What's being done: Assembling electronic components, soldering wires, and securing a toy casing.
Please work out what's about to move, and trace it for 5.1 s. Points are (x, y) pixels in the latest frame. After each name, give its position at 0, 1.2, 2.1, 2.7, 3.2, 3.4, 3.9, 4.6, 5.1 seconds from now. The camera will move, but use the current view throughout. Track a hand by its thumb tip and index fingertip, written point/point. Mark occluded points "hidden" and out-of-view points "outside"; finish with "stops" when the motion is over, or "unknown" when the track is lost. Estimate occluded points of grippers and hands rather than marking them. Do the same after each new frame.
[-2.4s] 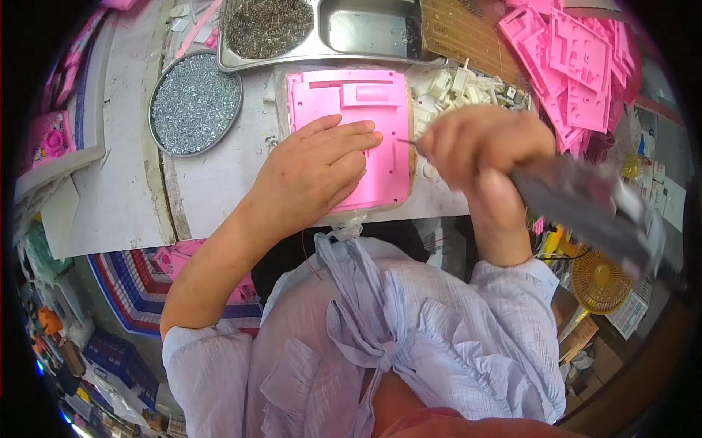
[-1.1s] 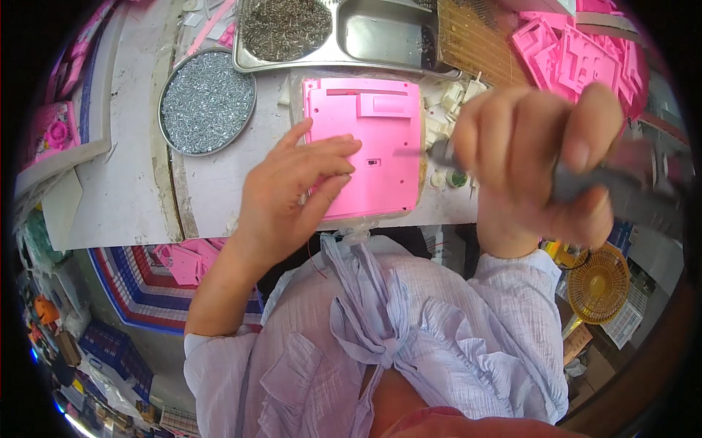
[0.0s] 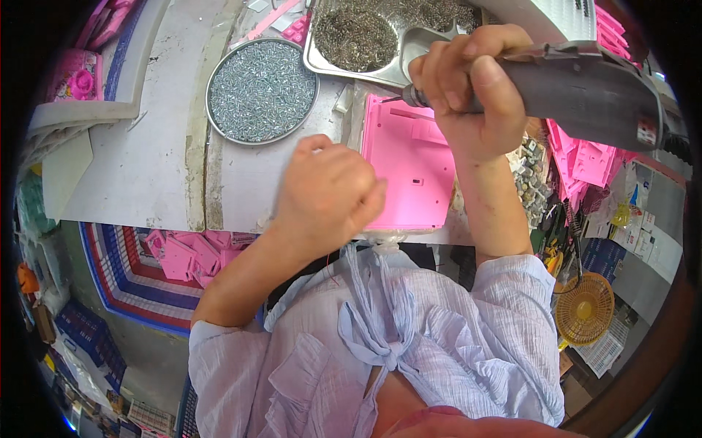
gray electric screwdriver: (559, 90) (568, 198) (522, 191) (560, 252) (501, 266) (485, 261) (552, 168) (564, 236) (596, 196)
closed pink toy casing: (408, 164) (408, 164) (408, 164) (408, 164) (408, 164) (408, 164) (408, 164) (414, 169) (163, 262)
left hand: (379, 183)/(367, 186) (365, 182)/(365, 174) (274, 92)/(261, 92) (367, 231)/(367, 220) (349, 237)/(375, 200) (348, 230)/(376, 196) (406, 190)/(429, 167) (417, 166)/(429, 140) (164, 277)/(164, 280)
right hand: (487, 68)/(475, 58) (524, 244)/(485, 171) (377, 240)/(397, 212) (503, 353)/(486, 282) (370, 291)/(390, 260) (362, 279)/(377, 255) (528, 165)/(526, 151) (545, 241)/(539, 222) (600, 227)/(596, 202)

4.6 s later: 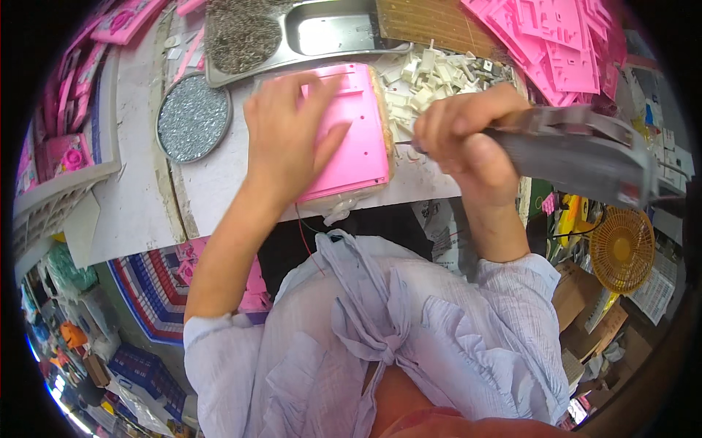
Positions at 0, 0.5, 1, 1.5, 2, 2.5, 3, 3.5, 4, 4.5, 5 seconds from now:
gray electric screwdriver: (554, 153) (574, 90) (562, 79) (531, 46) outside stops
closed pink toy casing: (335, 131) (186, 283) hidden hidden hidden hidden hidden hidden hidden hidden hidden
left hand: (341, 127)/(341, 98) (188, 295)/(190, 299) (191, 248)/(196, 255) unknown
right hand: (466, 144)/(453, 124) (541, 88)/(512, 55) (502, 55)/(488, 33) (471, 20)/outside (503, 51)/(523, 2) (380, 108)/(357, 88) (374, 131)/(384, 105) (368, 97)/(369, 88) (387, 116)/(390, 111) (345, 127)/(348, 120) (346, 117)/(349, 108)

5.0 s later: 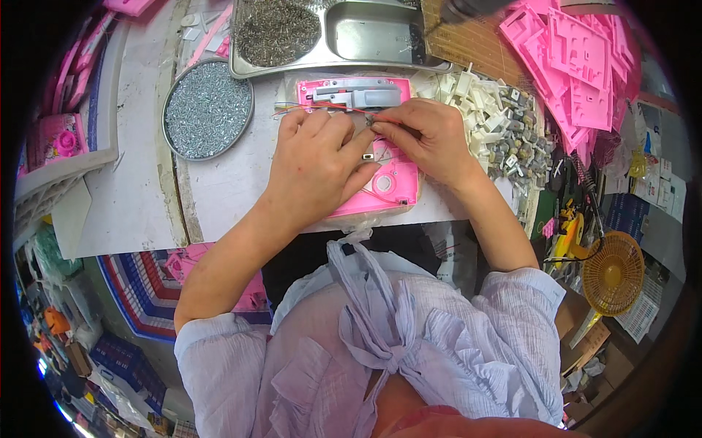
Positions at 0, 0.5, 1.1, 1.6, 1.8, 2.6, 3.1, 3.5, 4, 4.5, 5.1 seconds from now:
left hand: (370, 167)/(369, 138) (363, 167)/(367, 146) (372, 162)/(372, 131) (357, 163)/(354, 135) (357, 163)/(354, 138) (369, 155)/(373, 130) (379, 164)/(377, 138) (359, 160)/(375, 131) (382, 237)/(397, 217) (301, 219)/(292, 224) (317, 225)/(315, 207)
right hand: (378, 130)/(382, 121) (379, 131)/(380, 125) (425, 130)/(418, 114) (384, 131)/(380, 119) (380, 129)/(378, 122) (401, 134)/(381, 124) (429, 133)/(407, 111) (437, 129)/(416, 98) (434, 252)/(416, 211) (336, 223)/(331, 194) (324, 220)/(329, 203)

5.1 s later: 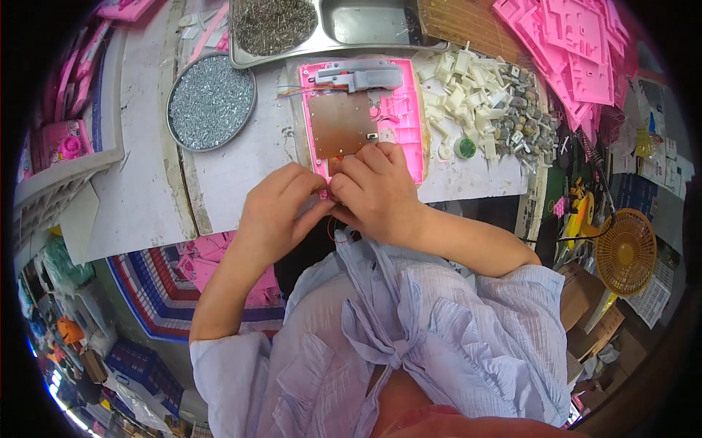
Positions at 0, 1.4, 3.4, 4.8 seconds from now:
white plastic button with stem: hidden hidden (491, 144) (455, 159)
left hand: (326, 208)/(323, 189) (324, 208)/(324, 196) (363, 44)/(372, 31) (398, 117)/(387, 115)

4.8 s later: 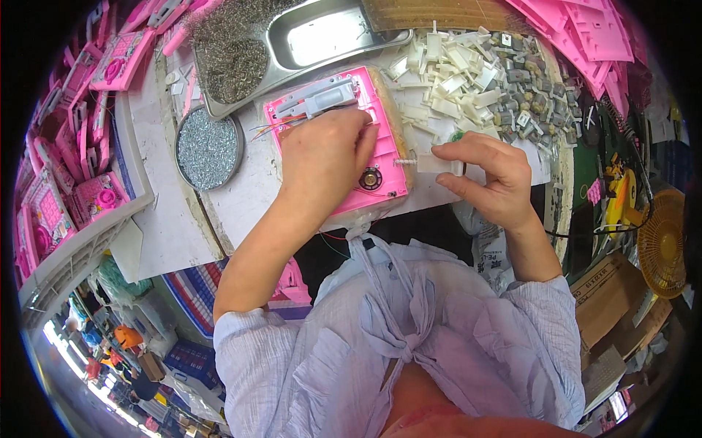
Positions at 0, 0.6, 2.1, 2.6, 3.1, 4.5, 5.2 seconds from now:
white plastic button with stem: (434, 164) (378, 151) stops
gray plastic button with stem: hidden hidden hidden hidden hidden (442, 159) (526, 158)
left hand: (372, 128)/(362, 128) (337, 155)/(336, 148) (333, 160)/(331, 158) (335, 159)/(333, 157) (340, 158)/(337, 153) (446, 158)/(437, 160) (492, 28)/(483, 19)
right hand: (438, 180)/(436, 150) (396, 158)/(393, 141) (526, 45)/(522, 33) (515, 52)/(512, 35) (522, 39)/(521, 30) (457, 173)/(462, 148) (535, 175)/(535, 171)

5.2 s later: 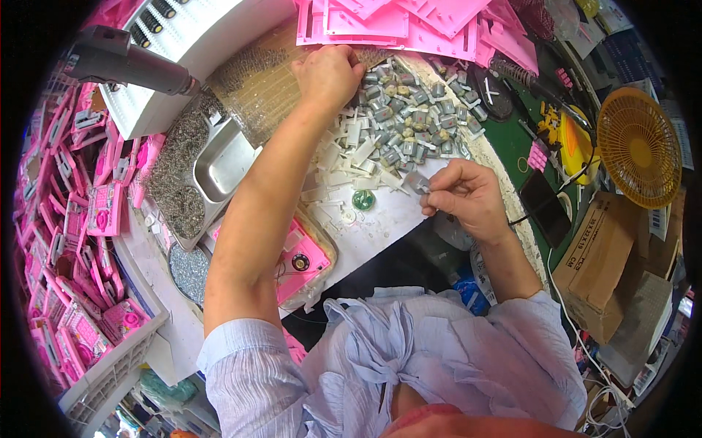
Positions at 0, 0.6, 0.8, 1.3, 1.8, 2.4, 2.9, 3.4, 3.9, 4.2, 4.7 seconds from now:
gray plastic button with stem: (416, 184) (385, 185) (374, 194) (371, 192) (319, 261) (316, 278) (311, 281) (313, 254) (283, 219) stops
left hand: (361, 71)/(351, 66) (357, 56)/(343, 56) (334, 116)/(329, 108) (321, 276)/(316, 269) (323, 275)/(304, 262) (311, 283)/(299, 283) (308, 284)/(297, 280) (290, 257)/(272, 248) (297, 265)/(292, 258) (242, 249)/(232, 244) (263, 258)/(256, 260)
right hand: (431, 194)/(432, 190) (393, 203)/(378, 178) (382, 199)/(362, 184) (383, 202)/(356, 186) (327, 275)/(306, 247) (334, 290)/(311, 273) (329, 280)/(311, 277) (332, 253)/(310, 247) (293, 219)/(286, 205) (292, 215)/(288, 204) (291, 211)/(285, 203)

